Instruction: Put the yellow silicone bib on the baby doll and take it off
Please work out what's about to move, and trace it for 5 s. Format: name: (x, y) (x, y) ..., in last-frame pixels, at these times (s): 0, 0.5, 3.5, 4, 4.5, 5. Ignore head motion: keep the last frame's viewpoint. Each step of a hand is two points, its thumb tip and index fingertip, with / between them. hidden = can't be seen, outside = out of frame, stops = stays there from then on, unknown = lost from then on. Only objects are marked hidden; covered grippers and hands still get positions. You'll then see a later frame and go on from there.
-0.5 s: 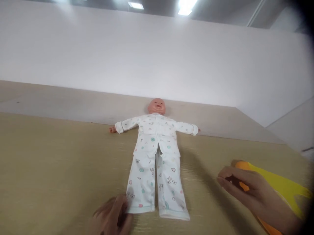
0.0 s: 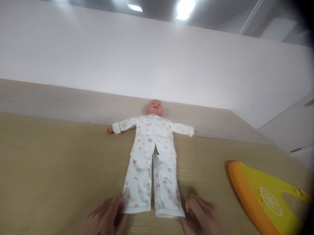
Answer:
yellow silicone bib with orange pocket: (269, 200) (269, 200) hidden (195, 136) (161, 117) (160, 119)

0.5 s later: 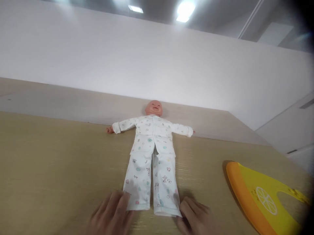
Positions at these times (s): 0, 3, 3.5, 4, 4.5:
yellow silicone bib with orange pocket: (265, 199) hidden (193, 136) (160, 118) (159, 120)
left hand: (128, 206)/(127, 198) (132, 134)/(130, 139) (149, 113)/(147, 125) (134, 94)/(149, 105) (143, 105)/(139, 92)

